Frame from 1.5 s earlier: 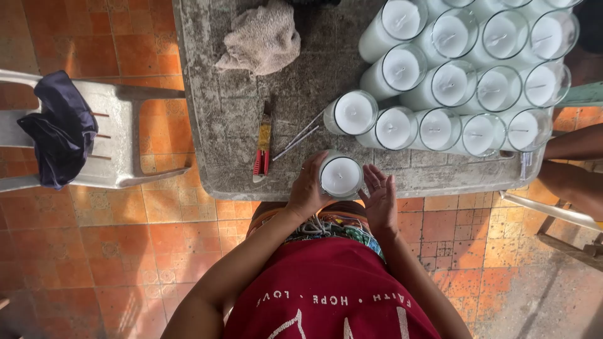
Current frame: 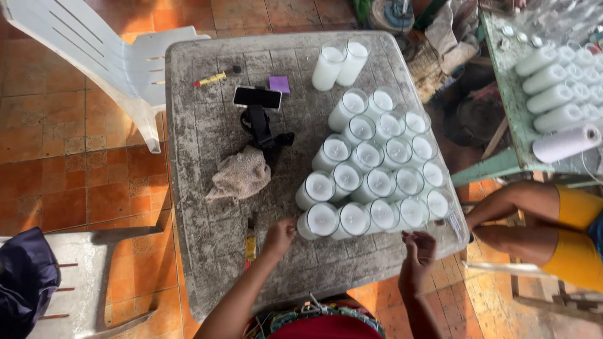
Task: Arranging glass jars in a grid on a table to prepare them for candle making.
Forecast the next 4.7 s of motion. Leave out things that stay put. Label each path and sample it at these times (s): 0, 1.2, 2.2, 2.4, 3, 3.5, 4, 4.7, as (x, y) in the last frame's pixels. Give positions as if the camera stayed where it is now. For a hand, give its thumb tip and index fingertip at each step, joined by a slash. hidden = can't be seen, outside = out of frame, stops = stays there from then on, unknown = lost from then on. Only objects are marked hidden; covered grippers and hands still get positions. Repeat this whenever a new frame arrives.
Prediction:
glass jar of white wax: (318, 221) (323, 223) (476, 281) (541, 249) (513, 127) (459, 94) (416, 97) (409, 103)
left hand: (293, 232)/(297, 224) (344, 235)/(312, 212) (511, 295)/(471, 275) (580, 268)/(539, 229) (545, 172)/(532, 160) (536, 169)/(526, 160) (508, 104)/(500, 97) (488, 98)/(477, 95)
right hand: (411, 239)/(414, 234) (427, 274)/(427, 268) (536, 294)/(532, 261) (564, 272)/(566, 227) (519, 147)/(523, 108) (467, 107)/(458, 77) (429, 108)/(410, 86) (417, 99)/(397, 86)

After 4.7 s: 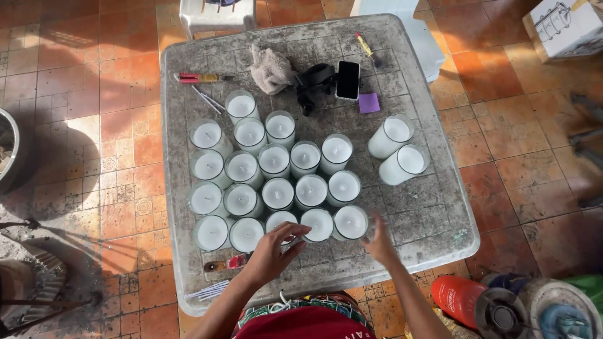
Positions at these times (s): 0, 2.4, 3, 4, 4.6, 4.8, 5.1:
glass jar of white wax: (391, 136) outside (13, 151) (204, 83) (208, 77) stops
glass jar of white wax: (404, 164) (164, 247) (113, 189) (155, 84) (165, 71) stops
thin white candle wick: (206, 100) (206, 100) (206, 100) hidden (208, 72) (167, 62) (163, 61)
left hand: (305, 244)/(310, 229) outside (10, 167)/(12, 129) (191, 78)/(208, 71) (181, 53)/(192, 53) (135, 28)/(149, 35) (132, 19)/(146, 27)
right hand: (360, 241)/(372, 209) (126, 270)/(162, 231) (80, 188)/(124, 176) (145, 72)/(169, 98) (125, 57)/(148, 78) (126, 21)/(144, 33) (135, 20)/(145, 30)

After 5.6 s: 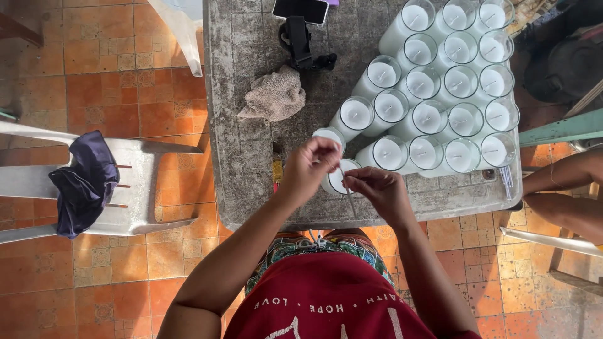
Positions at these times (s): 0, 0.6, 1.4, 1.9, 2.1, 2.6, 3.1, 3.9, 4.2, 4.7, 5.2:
glass jar of white wax: (341, 178) (341, 178) (341, 178) (348, 175) (349, 175) (349, 176) (348, 175) (343, 178) (372, 158) hidden hidden
left hand: (337, 155)/(337, 152) (358, 165)/(359, 163) (359, 170)/(359, 172) (347, 174)/(347, 176) (345, 174)/(345, 175) (344, 176)/(344, 177) (344, 174)/(345, 176) (330, 189)/(331, 190) (373, 197)/(376, 203) unknown
right hand: (346, 183)/(346, 178) (349, 173)/(348, 169) (353, 177)/(351, 172) (376, 173)/(373, 168) (379, 176)/(377, 172) (377, 179)/(374, 174) (370, 189)/(369, 182) (331, 201)/(350, 174) unknown

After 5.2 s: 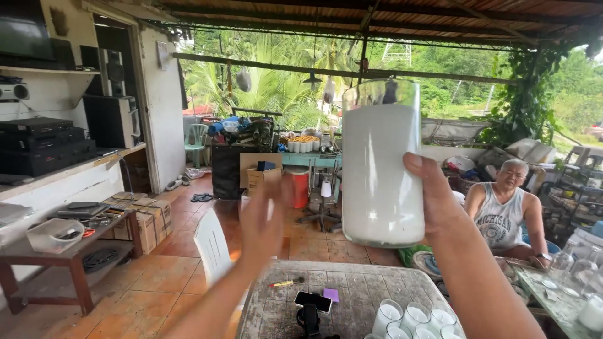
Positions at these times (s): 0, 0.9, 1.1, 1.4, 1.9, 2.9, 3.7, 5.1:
glass jar of white wax: (382, 164) hidden hidden hidden hidden outside outside outside
left hand: (289, 184)/(295, 198) outside unknown

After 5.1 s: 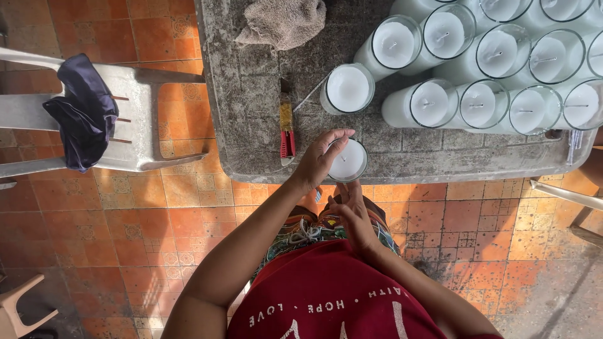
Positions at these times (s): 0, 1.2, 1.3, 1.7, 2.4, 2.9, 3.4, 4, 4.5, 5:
glass jar of white wax: (347, 89) (347, 89) (347, 89) (347, 89) (347, 89) (347, 89) (347, 89) (347, 89) (346, 89) (286, 95)
glass jar of white wax: (345, 159) (348, 159) (344, 161) (340, 154) (340, 157) (339, 160) (328, 164) (354, 140) (361, 133) (364, 117)
left hand: (348, 138)/(353, 131) (337, 141)/(341, 130) (335, 150)/(334, 139) (329, 150)/(325, 133) (341, 154)/(326, 138) (326, 147)/(319, 138) (265, 156)/(278, 149) (244, 164)/(251, 156) (351, 124)/(342, 64) (313, 123)/(262, 72)
right hand: (327, 201)/(351, 165) (384, 174)/(368, 160) (388, 164)/(367, 147) (398, 145)/(380, 125) (376, 157)/(361, 139) (379, 158)/(364, 140) (323, 188)/(347, 132) (339, 145)/(393, 105) (354, 155)/(382, 95) (367, 143)/(376, 70)

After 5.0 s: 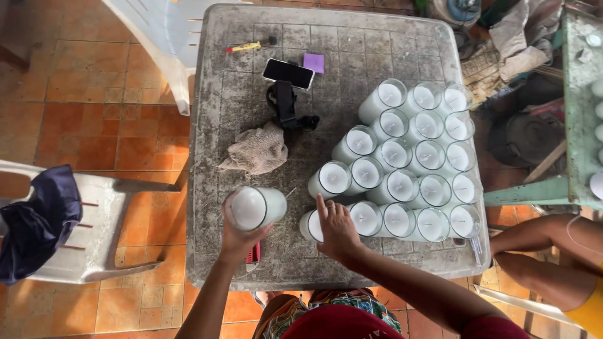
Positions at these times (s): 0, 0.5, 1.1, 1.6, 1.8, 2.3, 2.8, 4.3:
glass jar of white wax: (255, 208) (299, 255) (291, 235) (298, 237) (298, 237) (298, 237) (298, 237) (305, 240)
glass jar of white wax: (314, 226) (315, 203) (319, 199) stops
thin white candle wick: (290, 192) (290, 192) (283, 191) (299, 247) (304, 242) (300, 247) hidden hidden
left hand: (276, 229)/(240, 192) (302, 271)/(287, 233) (274, 210)/(273, 199) (298, 265)/(300, 251) (302, 274)/(302, 261) (299, 252)/(301, 235) (310, 240)/(309, 242) (306, 240)/(306, 240)
right hand: (318, 246)/(320, 193) (324, 222)/(319, 173) (294, 242)/(282, 219) (307, 246)/(302, 243) (301, 254)/(300, 250) (299, 257)/(299, 256) (311, 242)/(309, 242) (318, 243)/(318, 226)

